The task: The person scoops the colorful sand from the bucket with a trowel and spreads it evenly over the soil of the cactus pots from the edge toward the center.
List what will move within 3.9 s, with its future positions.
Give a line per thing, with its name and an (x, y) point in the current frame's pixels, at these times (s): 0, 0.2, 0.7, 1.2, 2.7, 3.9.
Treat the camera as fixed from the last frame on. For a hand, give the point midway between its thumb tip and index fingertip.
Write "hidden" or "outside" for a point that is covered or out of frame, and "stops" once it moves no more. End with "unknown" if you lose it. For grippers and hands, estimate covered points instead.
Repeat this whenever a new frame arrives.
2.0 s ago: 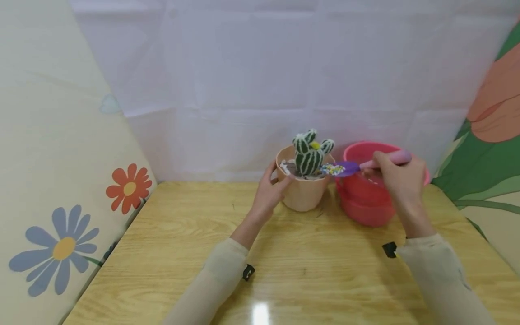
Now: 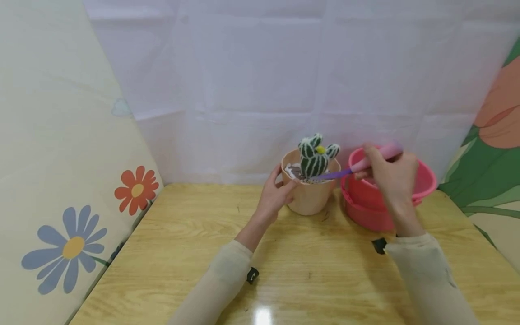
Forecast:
purple trowel with pink handle: (354, 169) (363, 167) (385, 165) (415, 169) (420, 170) (394, 172)
left hand: (273, 170) (272, 171) (269, 168) (284, 167) (338, 174) (339, 175)
right hand: (347, 150) (354, 152) (374, 157) (406, 165) (404, 163) (371, 171)

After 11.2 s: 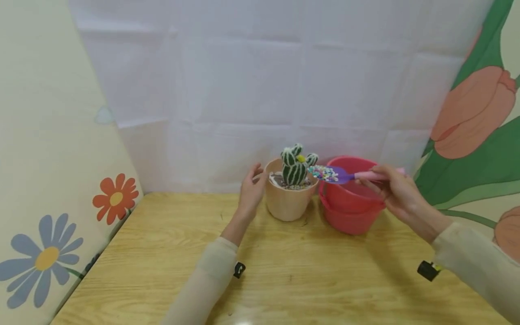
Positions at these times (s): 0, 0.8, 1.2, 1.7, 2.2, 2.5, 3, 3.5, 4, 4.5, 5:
purple trowel with pink handle: (356, 176) (325, 184) (313, 185) (308, 185) (304, 184) (302, 184) (299, 183) (300, 184) (307, 186) (321, 190) (342, 186)
right hand: (350, 169) (320, 175) (308, 177) (302, 178) (298, 178) (296, 178) (292, 177) (294, 177) (302, 179) (315, 180) (335, 177)

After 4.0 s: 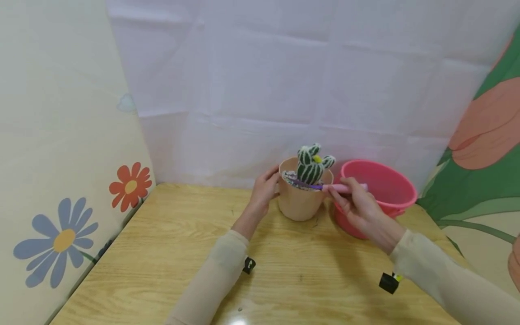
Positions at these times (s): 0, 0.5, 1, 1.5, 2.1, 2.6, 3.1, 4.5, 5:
purple trowel with pink handle: (324, 187) (338, 192) (361, 190) (386, 183) (407, 182) (408, 178) (396, 176) (385, 188) (385, 188)
left hand: (264, 167) (264, 168) (263, 167) (289, 173) (320, 196) (336, 195) (337, 190) stops
right hand: (319, 180) (333, 182) (354, 180) (376, 176) (395, 175) (394, 172) (378, 172) (365, 186) (365, 186)

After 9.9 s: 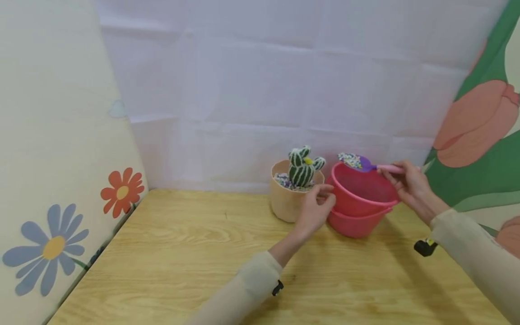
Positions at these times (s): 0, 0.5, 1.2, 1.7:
purple trowel with pink handle: (378, 167) (368, 160) (348, 151) (333, 154)
left hand: (316, 191) (287, 175) (260, 175) (262, 177)
right hand: (371, 164) (360, 157) (341, 149) (325, 150)

